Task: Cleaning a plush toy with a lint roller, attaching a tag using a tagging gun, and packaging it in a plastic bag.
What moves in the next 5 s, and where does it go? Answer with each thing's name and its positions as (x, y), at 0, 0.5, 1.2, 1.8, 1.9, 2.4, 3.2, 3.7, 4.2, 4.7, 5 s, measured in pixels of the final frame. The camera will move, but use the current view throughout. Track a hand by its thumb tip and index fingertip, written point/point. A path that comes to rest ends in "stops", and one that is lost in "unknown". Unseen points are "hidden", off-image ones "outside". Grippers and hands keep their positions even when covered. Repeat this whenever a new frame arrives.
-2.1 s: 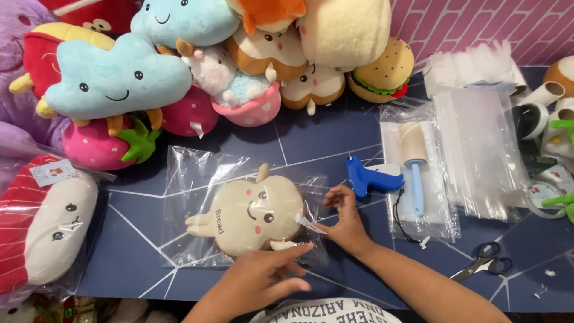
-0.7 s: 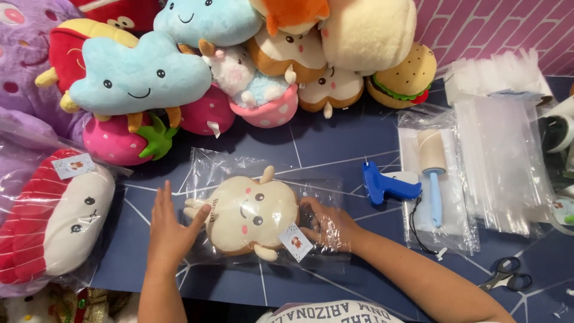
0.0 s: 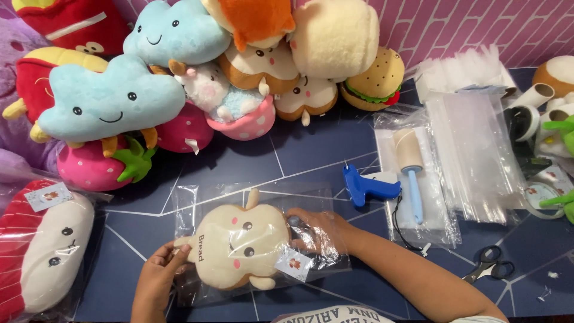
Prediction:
bread slice plush toy: (242, 245) (238, 254) (243, 258) (240, 258) (239, 256) (254, 170) (262, 241) (269, 229) (269, 221) stops
clear plastic bag: (260, 240) (257, 249) (250, 244) (251, 239) (252, 238) (255, 156) (264, 216) (285, 220) (287, 210) stops
left hand: (187, 247)/(188, 241) (178, 260)/(166, 241) (250, 256)/(236, 223) (256, 180)/(238, 183) (258, 184)/(250, 188) (196, 125)/(199, 129) (220, 161)/(226, 166) (269, 186)/(256, 151) (288, 253)/(285, 210) stops
right hand: (290, 245)/(285, 217) (289, 251)/(279, 216) (301, 232)/(289, 213) (321, 241)/(307, 247) (314, 229)/(301, 233) (308, 119)/(302, 112) (314, 167)/(316, 124) (344, 201)/(335, 195) (338, 219)/(331, 219) (330, 225)/(323, 227) (326, 242)/(311, 213)

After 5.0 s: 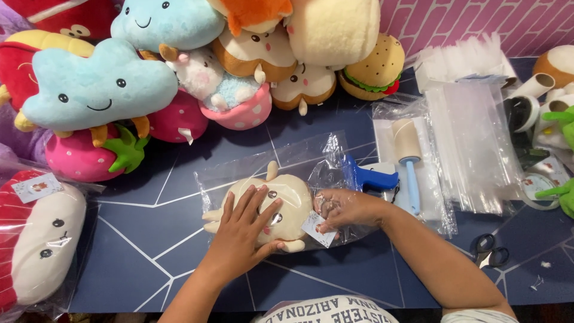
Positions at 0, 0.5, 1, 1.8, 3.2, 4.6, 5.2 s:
bread slice plush toy: (266, 213) (266, 211) (266, 210) (266, 211) (270, 208) (277, 195) (277, 195)
clear plastic bag: (283, 199) (283, 196) (285, 200) (283, 198) (283, 189) (274, 209) (275, 209)
left hand: (284, 243)/(281, 202) (283, 242)/(279, 201) (288, 253)/(284, 206) (290, 250)/(286, 205) (269, 144)/(267, 142) (243, 283)/(260, 275) (241, 287)/(252, 285)
right hand: (321, 233)/(307, 204) (317, 227)/(312, 226) (307, 245)/(305, 232) (376, 195)/(367, 184) (353, 191)/(337, 182) (338, 267)/(322, 266) (346, 265)/(331, 264)

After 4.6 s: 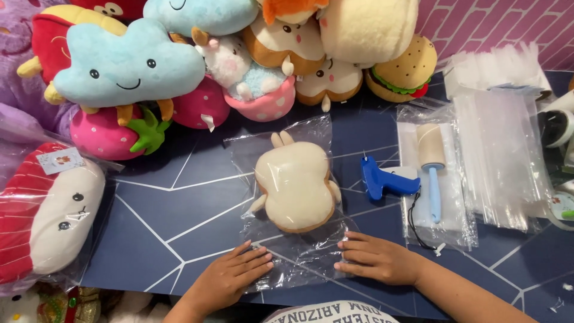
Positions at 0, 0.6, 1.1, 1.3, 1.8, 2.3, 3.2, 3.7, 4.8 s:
left hand: (255, 273)/(273, 266) (253, 277)/(265, 276) (252, 283)/(260, 281) (255, 287)/(259, 279) (249, 267)/(252, 265) (249, 263)/(248, 259) (252, 260)/(249, 261) (247, 265)/(261, 261) (267, 272)/(262, 262)
right hand: (352, 266)/(336, 263) (359, 265)/(345, 263) (358, 267)/(345, 265) (356, 266)/(344, 261) (356, 251)/(349, 248) (351, 245)/(346, 237) (349, 246)/(343, 241) (352, 246)/(341, 243) (345, 250)/(341, 244)

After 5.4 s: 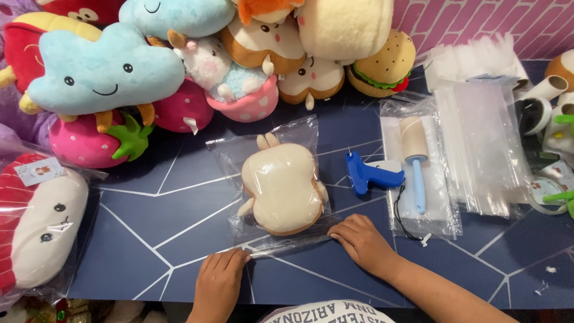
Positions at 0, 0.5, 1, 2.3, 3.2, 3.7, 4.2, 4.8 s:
left hand: (245, 258)/(244, 256) (246, 254)/(240, 258) (243, 255)/(246, 253) (283, 272)/(289, 243) stops
right hand: (334, 237)/(330, 235) (333, 236)/(327, 232) (330, 237)/(326, 236) (356, 245)/(340, 239) (540, 135)/(528, 148) (551, 143)/(542, 154) (546, 158)/(548, 173) (538, 163)/(539, 170)

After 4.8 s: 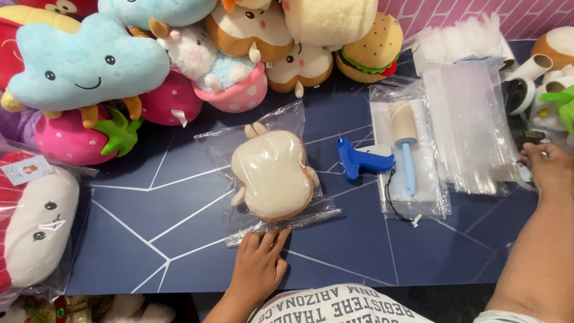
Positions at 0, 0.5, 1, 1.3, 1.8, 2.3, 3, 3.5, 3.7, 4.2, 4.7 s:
bread slice plush toy: (273, 175) (273, 175) (273, 175) (273, 175) (273, 175) (273, 175) (273, 175) (273, 175) (273, 175) (260, 175) (229, 174)
clear plastic bag: (268, 176) (267, 175) (269, 174) (268, 173) (269, 174) (268, 173) (268, 172) (269, 174) (269, 174) (261, 186) (221, 163)
left hand: (278, 255)/(288, 227) (279, 255)/(289, 228) (279, 256)/(288, 229) (278, 255)/(287, 226) (279, 256)/(283, 228) (281, 255)/(285, 225) (283, 255)/(289, 223) (229, 234)/(235, 214) (209, 198)/(213, 181) (231, 203)/(221, 171) (183, 217)/(151, 148)
right hand: (526, 142)/(527, 148) (343, 235)/(335, 236) (307, 229)/(286, 222) (304, 225)/(293, 226) (299, 224)/(293, 226) (299, 224)/(294, 226) (306, 219)/(293, 215) (336, 181)/(315, 173) (320, 181)/(299, 169) (297, 195)/(292, 158) (262, 185)/(264, 132)

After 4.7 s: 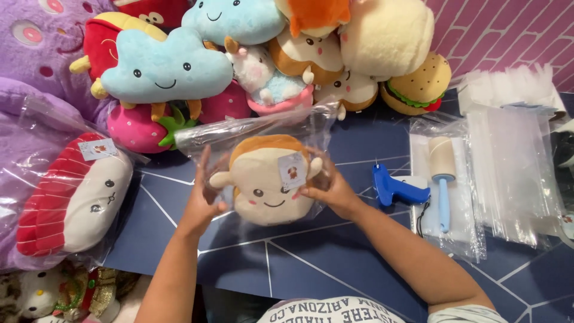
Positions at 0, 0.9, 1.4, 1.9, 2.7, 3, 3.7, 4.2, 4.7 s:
bread slice plush toy: (270, 180) (107, 170) (144, 185) (171, 189) (167, 189) (155, 187) (115, 172) (134, 182) (151, 185)
clear plastic bag: (265, 169) (96, 174) (136, 186) (165, 195) (162, 195) (147, 190) (117, 180) (133, 188) (148, 191)
left hand: (229, 211)/(207, 146) (106, 197)/(61, 205) (77, 215)/(57, 238) (147, 206)/(94, 224) (147, 208)/(121, 230) (145, 209)/(95, 227) (92, 189)/(73, 189) (108, 197)/(78, 208) (131, 203)/(89, 235)
right hand: (298, 195)/(307, 147) (322, 238)/(315, 208) (328, 238)/(319, 214) stops

